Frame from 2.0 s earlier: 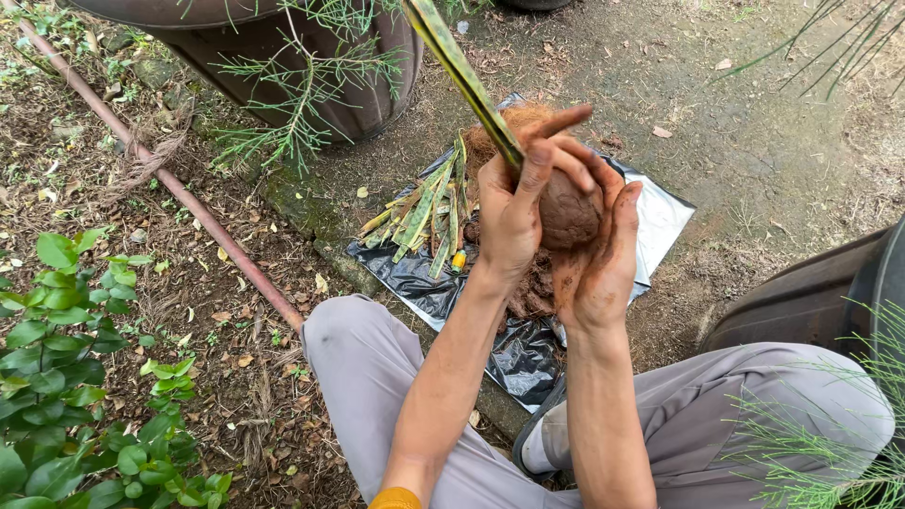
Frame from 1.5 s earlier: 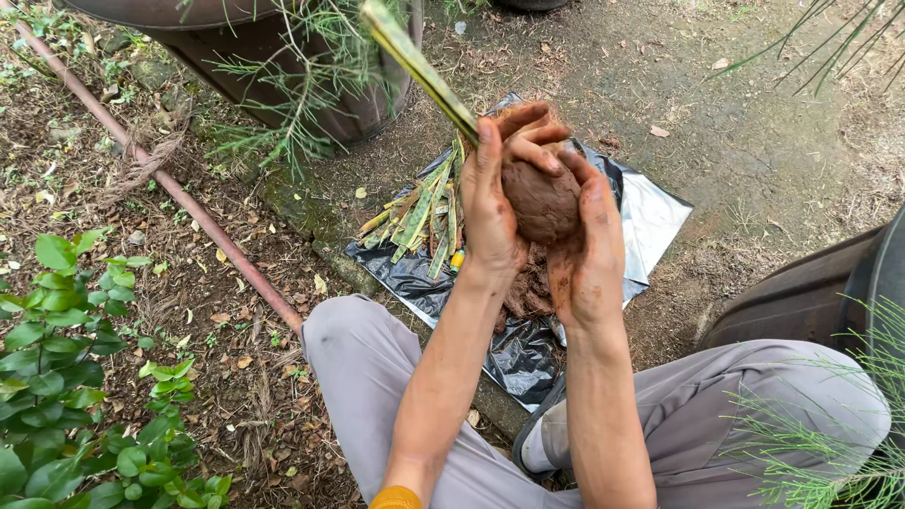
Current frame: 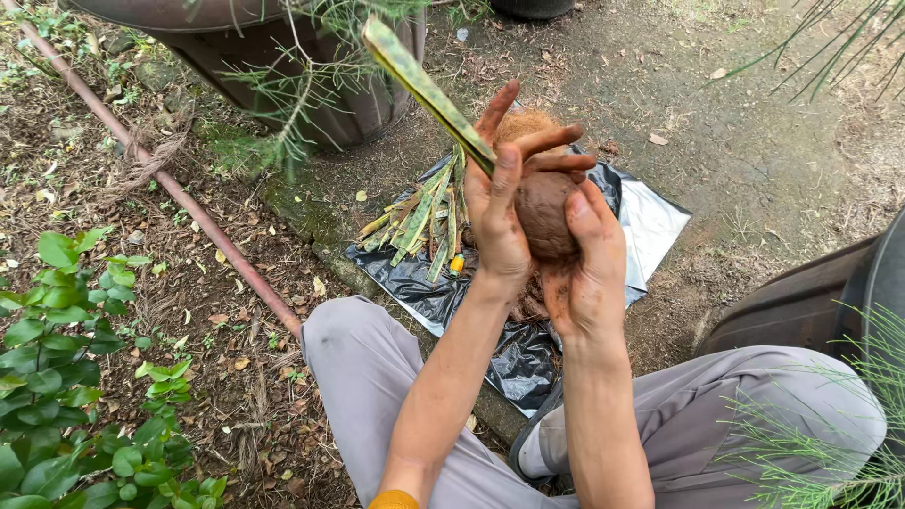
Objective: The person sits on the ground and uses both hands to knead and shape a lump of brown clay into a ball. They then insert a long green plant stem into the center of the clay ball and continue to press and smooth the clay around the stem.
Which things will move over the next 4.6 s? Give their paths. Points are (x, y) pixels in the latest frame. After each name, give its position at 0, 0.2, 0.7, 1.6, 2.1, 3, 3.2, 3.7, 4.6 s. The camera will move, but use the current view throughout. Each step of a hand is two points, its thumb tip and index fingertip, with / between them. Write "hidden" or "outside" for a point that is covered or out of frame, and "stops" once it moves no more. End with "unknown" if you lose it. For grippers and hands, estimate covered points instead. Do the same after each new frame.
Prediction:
brown clay ball with long green plant stem: (547, 211) (548, 210) (542, 210) (526, 197) (518, 195) (512, 190) (512, 194) (516, 190) (524, 197)
left hand: (507, 150)/(509, 86) (500, 149)/(507, 89) (496, 145)/(520, 100) (448, 133)/(490, 98) (447, 134)/(484, 99) (440, 132)/(476, 105) (441, 133)/(477, 105) (447, 131)/(478, 108) (466, 130)/(490, 133)
right hand: (584, 197)/(560, 167) (619, 190)/(559, 167) (596, 197)/(568, 170) (528, 232)/(581, 152) (492, 226)/(558, 161) (518, 228)/(554, 166) (521, 222)/(554, 165) (521, 217)/(549, 169) (556, 201)/(559, 164)

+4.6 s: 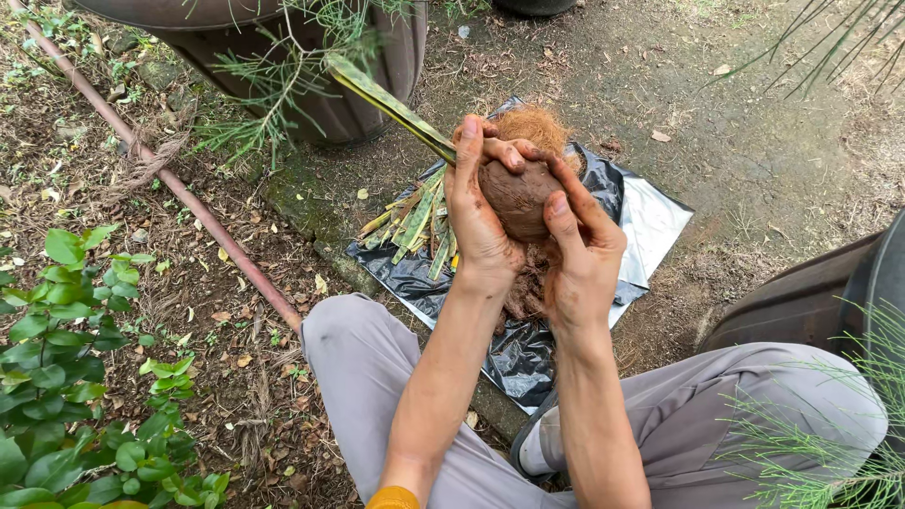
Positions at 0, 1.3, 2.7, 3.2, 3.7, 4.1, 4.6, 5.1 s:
brown clay ball with long green plant stem: (520, 195) (520, 198) (561, 198) (531, 191) (534, 186) (537, 187) stops
left hand: (463, 128)/(488, 130) (474, 131)/(481, 130) (536, 149)/(583, 131) (508, 136)/(502, 118) (503, 129)/(518, 121) (506, 132)/(522, 113) (520, 147)/(541, 148) (515, 140)/(538, 144)
right hand: (553, 199)/(556, 162) (558, 194)/(556, 164) (602, 186)/(566, 165) (632, 183)/(560, 165) (502, 237)/(566, 144) (515, 229)/(562, 155) (529, 253)/(565, 165) (537, 235)/(563, 161)

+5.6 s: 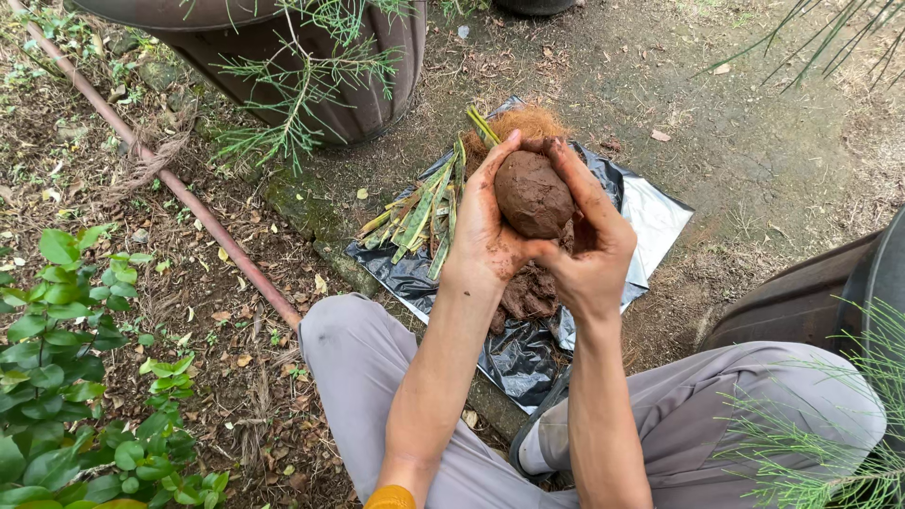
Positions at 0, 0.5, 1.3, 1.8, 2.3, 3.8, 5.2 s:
brown clay ball with long green plant stem: (533, 192) (541, 192) (536, 193) (542, 197) (553, 188) (560, 202) (553, 200)
left hand: (508, 138)/(533, 136) (510, 131)/(528, 137) (509, 131)/(528, 139) (510, 132)/(538, 141) (514, 132)/(542, 135) (555, 150)/(552, 112) (534, 148)/(550, 143)
right hand: (518, 234)/(561, 157) (520, 228)/(563, 149) (576, 197)/(576, 150) (589, 195)/(589, 154) (518, 214)/(576, 146) (606, 206)/(603, 152) (600, 218)/(585, 134)

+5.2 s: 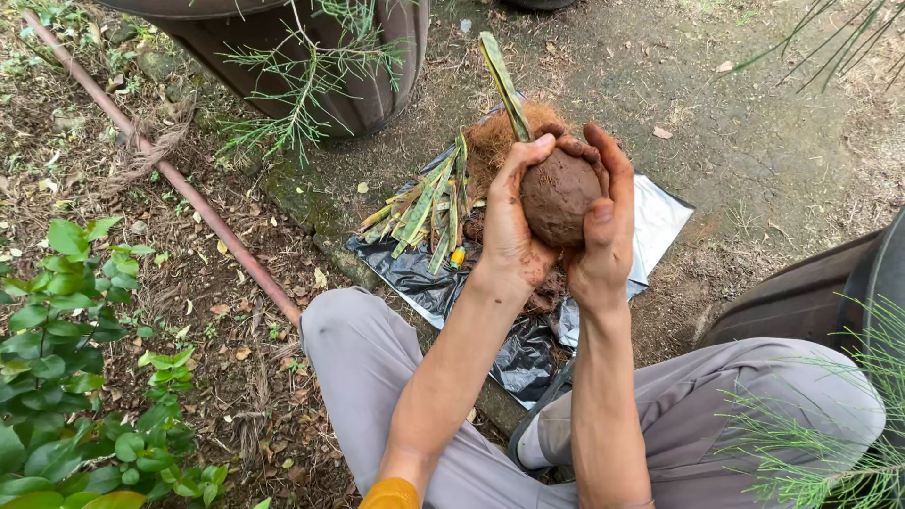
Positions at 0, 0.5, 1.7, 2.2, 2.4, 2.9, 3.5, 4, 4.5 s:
brown clay ball with long green plant stem: (560, 198) (562, 196) (558, 197) (516, 178) (566, 163) (548, 174) (566, 186) (568, 183) (573, 188)
left hand: (541, 145)/(557, 141) (540, 144)/(567, 150) (537, 143)/(561, 145) (472, 143)/(498, 118) (523, 126)/(554, 107) (510, 128)/(536, 121) (539, 142)/(565, 122) (539, 137)/(563, 119) (550, 142)/(574, 133)
right hand: (609, 217)/(593, 132) (547, 213)/(590, 136) (551, 208)/(594, 139) (503, 224)/(547, 163) (522, 205)/(596, 145) (628, 192)/(603, 125) (599, 217)/(591, 136) (593, 229)/(590, 135) (552, 240)/(583, 141)

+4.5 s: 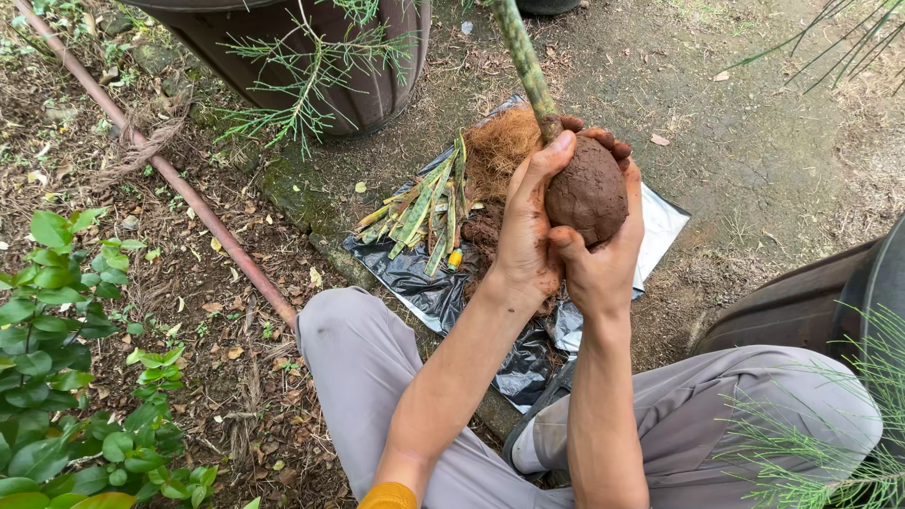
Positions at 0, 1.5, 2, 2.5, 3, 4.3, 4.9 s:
brown clay ball with long green plant stem: (584, 189) (567, 184) (593, 205) (579, 209) (595, 215) (589, 211) (557, 176)
left hand: (563, 142)/(586, 134) (543, 133)/(572, 119) (593, 158)/(630, 140) (582, 158)/(615, 122) (625, 182)/(632, 151) (574, 155)/(603, 147) (522, 142)/(560, 138)
right hand: (564, 241)/(594, 143) (660, 210)/(595, 139) (641, 176)/(587, 165) (621, 173)/(576, 160) (646, 169)/(591, 162) (633, 167)/(584, 169) (663, 169)/(545, 169)

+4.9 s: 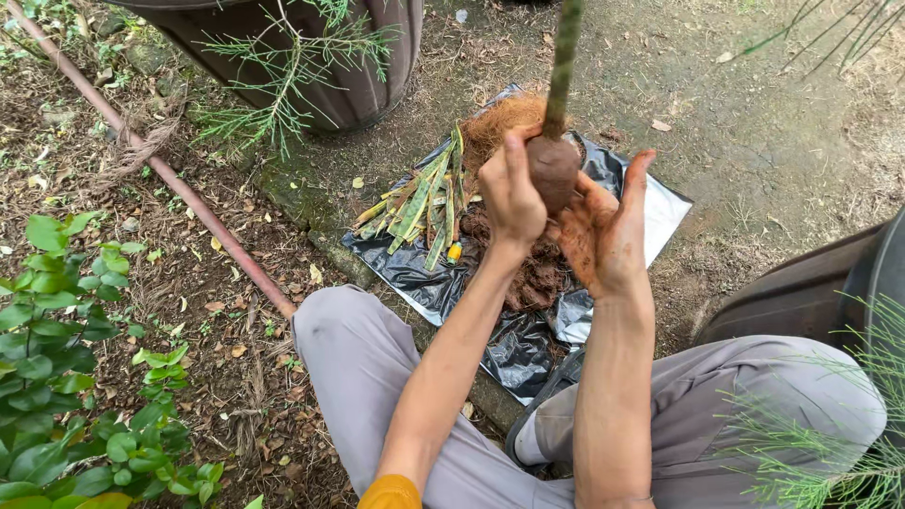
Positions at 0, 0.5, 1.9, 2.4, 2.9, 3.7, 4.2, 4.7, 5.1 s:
brown clay ball with long green plant stem: (550, 170) (517, 160) (523, 160) (521, 160) (519, 159) (499, 174) (492, 240) (482, 227) hidden
small lump of brown clay: hidden hidden hidden hidden hidden (539, 195) (582, 179) (557, 176) (520, 186)
left hand: (513, 136)/(553, 131) (483, 117)/(529, 121) (492, 124)/(521, 117) (493, 125)/(524, 117) (490, 122)/(521, 118) (495, 135)/(493, 140) (518, 237)/(491, 236) (494, 171)/(530, 178) (501, 141)/(532, 153)
right hand: (656, 160)/(539, 163) (613, 155)/(579, 161) (510, 250)/(508, 231) (521, 255)/(521, 226) (518, 240)/(525, 214) (551, 174)/(543, 181) (577, 152)/(569, 171) (577, 143)/(571, 151) (572, 140)/(566, 137)

